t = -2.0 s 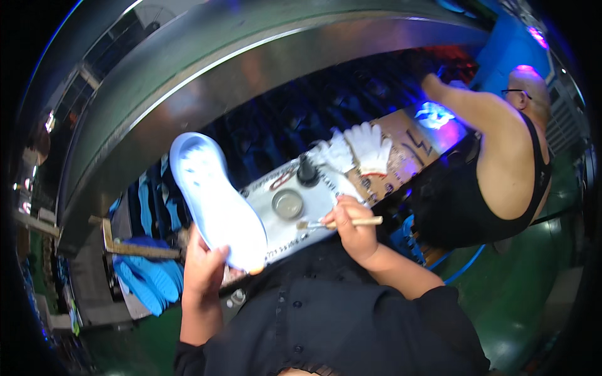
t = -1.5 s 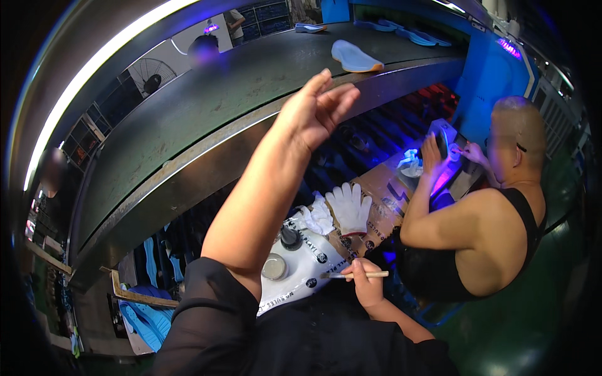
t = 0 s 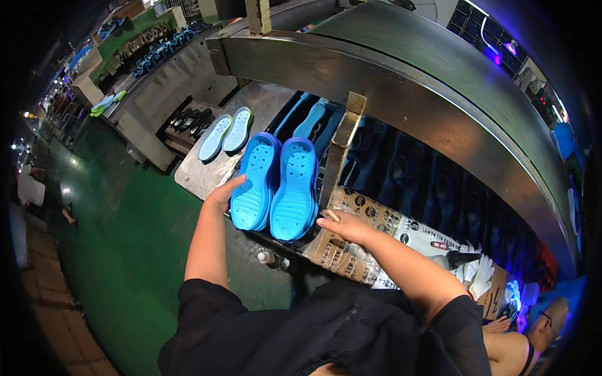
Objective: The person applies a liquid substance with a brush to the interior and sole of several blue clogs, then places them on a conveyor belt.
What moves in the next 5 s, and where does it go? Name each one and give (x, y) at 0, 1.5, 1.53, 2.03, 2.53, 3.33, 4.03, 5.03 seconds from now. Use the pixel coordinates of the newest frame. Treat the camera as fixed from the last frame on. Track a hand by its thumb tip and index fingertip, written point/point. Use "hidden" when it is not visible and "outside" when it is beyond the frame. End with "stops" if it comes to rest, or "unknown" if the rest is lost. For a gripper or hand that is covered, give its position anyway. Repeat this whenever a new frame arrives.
wooden-handled brush: (332, 216) hidden hidden hidden (464, 293) (450, 277) (458, 282) (458, 285)
blue clog sole: (294, 189) (384, 235) (384, 235) (384, 235) (384, 235) (373, 245) (281, 252) (272, 226)
blue clog sole: (254, 182) (356, 218) (358, 217) (364, 222) (358, 211) (359, 251) stops
left hand: (244, 175)/(250, 179) (343, 219)/(327, 210) (340, 219)/(322, 209) (344, 238)/(341, 224) (351, 233)/(348, 224) (353, 253)/(355, 241) (276, 254)/(277, 245) (269, 223)/(271, 220)
right hand: (319, 222)/(325, 216) (381, 254)/(380, 246) (379, 254)/(378, 247) (405, 246)/(407, 234) (484, 292)/(466, 286) (451, 271)/(446, 273) (463, 277)/(455, 277) (465, 280)/(456, 280)

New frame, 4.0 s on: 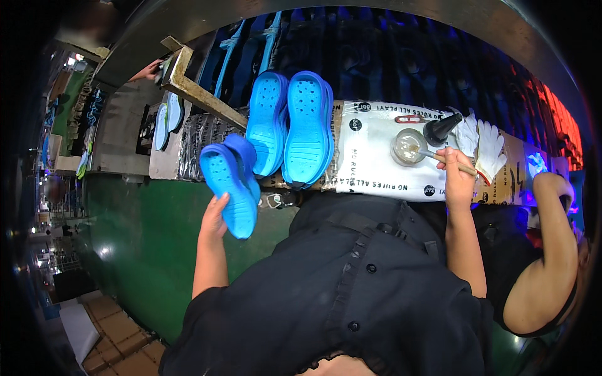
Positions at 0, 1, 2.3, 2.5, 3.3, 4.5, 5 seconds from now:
wooden-handled brush: (445, 160) (447, 164) (434, 188) (421, 191) (424, 191) (439, 187) (439, 199)
blue clog sole: (229, 190) (219, 171) (324, 93) (328, 88) (344, 88) (336, 84) (386, 90)
left hand: (228, 194)/(233, 185) (216, 169)/(223, 165) (346, 156)/(332, 128) (351, 155)/(337, 127) (354, 154)/(340, 121) (352, 148)/(335, 115) (369, 160)/(358, 118)
right hand: (448, 150)/(439, 154) (453, 154)/(443, 157) (437, 178)/(429, 179) (417, 183)/(414, 184) (414, 184)/(414, 185) (444, 173)/(431, 179) (441, 182)/(430, 190)

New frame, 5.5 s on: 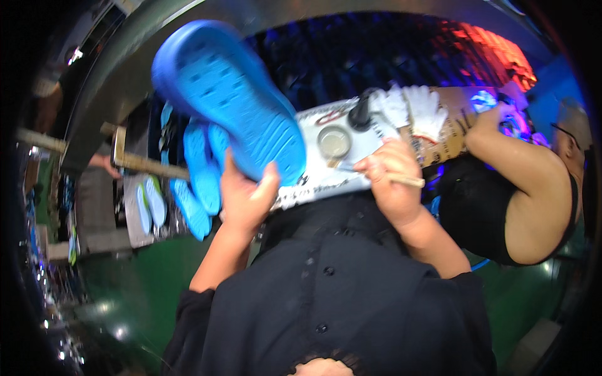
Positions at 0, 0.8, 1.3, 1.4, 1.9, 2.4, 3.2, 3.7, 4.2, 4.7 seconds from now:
wooden-handled brush: (376, 173) (427, 171) (408, 158) (398, 154) (392, 158) (385, 156) (343, 180) (328, 172) (334, 174) (333, 186)
blue clog sole: (190, 208) (190, 208) (190, 208) (190, 208) (190, 208) (177, 214) (249, 117) (285, 112) (283, 119) (294, 113)
right hand: (368, 158)/(366, 170) (433, 157)/(423, 165) (408, 146)/(397, 155) (399, 142)/(387, 151) (398, 142)/(387, 153) (391, 138)/(380, 149) (333, 166)/(334, 179) (309, 161)/(324, 173) (314, 164)/(328, 172) (316, 183)/(326, 185)

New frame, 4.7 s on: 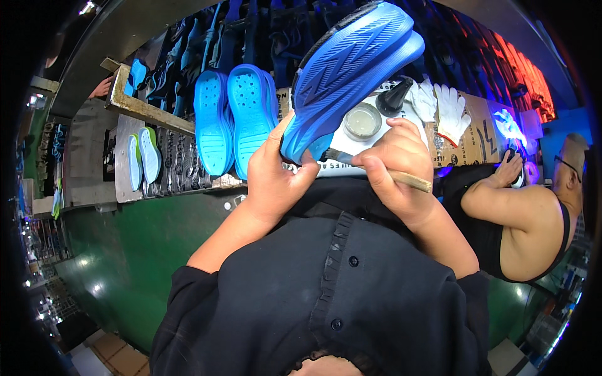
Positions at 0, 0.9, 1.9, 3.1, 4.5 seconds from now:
wooden-handled brush: (378, 169) (385, 178) (463, 192) (428, 167) (409, 124)
blue clog sole: (343, 80) (348, 86) (490, 97) hidden hidden
blue clog sole: (251, 118) (251, 118) (251, 118) (251, 118) (266, 100)
left hand: (307, 155)/(292, 111) (310, 152)/(291, 120) (481, 133)/(468, 96) (227, 146)/(221, 139) (292, 146)/(273, 118)
right hand: (361, 162)/(370, 166) (367, 166)/(370, 172) (460, 171)/(447, 178) (435, 153)/(419, 160) (414, 110)/(400, 117)

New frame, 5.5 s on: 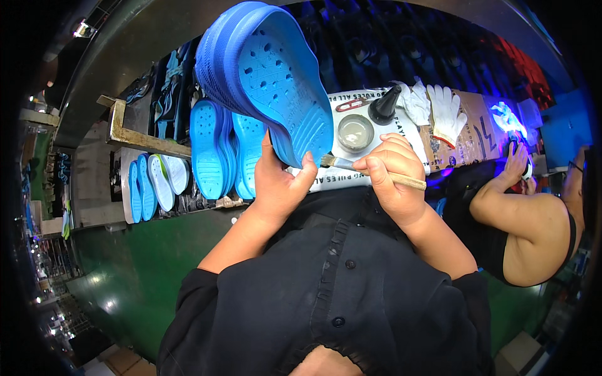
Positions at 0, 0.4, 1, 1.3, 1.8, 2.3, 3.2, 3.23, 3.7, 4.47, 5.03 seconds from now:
wooden-handled brush: (373, 172) (375, 173) (379, 181) (373, 182) (371, 183) (405, 155) (430, 152) (430, 153) (433, 165) (477, 184) (472, 169)
blue clog sole: (290, 87) (283, 88) (289, 99) (272, 101) (272, 108) (328, 102) (360, 124) (366, 125) (426, 161) hidden hidden
right hand: (370, 159)/(366, 168) (369, 158)/(368, 169) (368, 173)/(371, 176) (361, 176)/(365, 178) (368, 174)/(367, 178) (395, 136)/(392, 149) (455, 138)/(429, 143) (455, 139)/(430, 144) (458, 156)/(434, 157) (486, 177)/(473, 173) (482, 176)/(472, 164)

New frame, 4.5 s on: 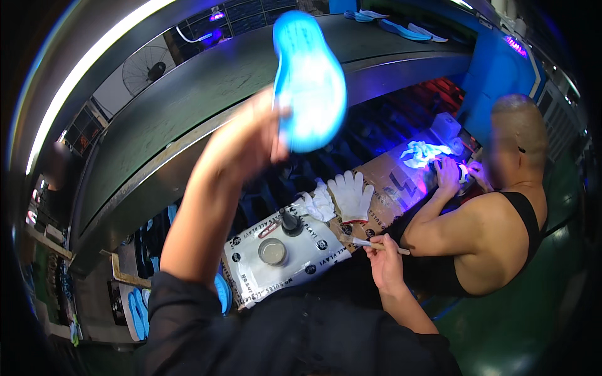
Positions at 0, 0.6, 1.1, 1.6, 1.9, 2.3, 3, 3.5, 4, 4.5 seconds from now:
wooden-handled brush: (379, 246) (359, 242) (302, 253) (282, 265) (248, 281) (229, 282) (233, 290) (215, 272) (233, 295) (251, 272)
blue clog sole: (177, 285) (177, 285) (183, 283) (183, 287) (213, 275) (219, 273) stops
left hand: (275, 112)/(287, 101) (206, 256)/(198, 241) (192, 307)/(173, 300) (194, 311)/(191, 298) (226, 298)/(220, 281) (232, 299)/(225, 279) stops
right hand: (386, 235)/(372, 240) (370, 242)/(359, 237) (315, 249)/(302, 248) (290, 268)/(283, 259) (255, 290)/(245, 283) (232, 287)/(223, 280) (240, 294)/(226, 291) (219, 276)/(207, 267) (238, 299)/(226, 296) (260, 265)/(248, 266)

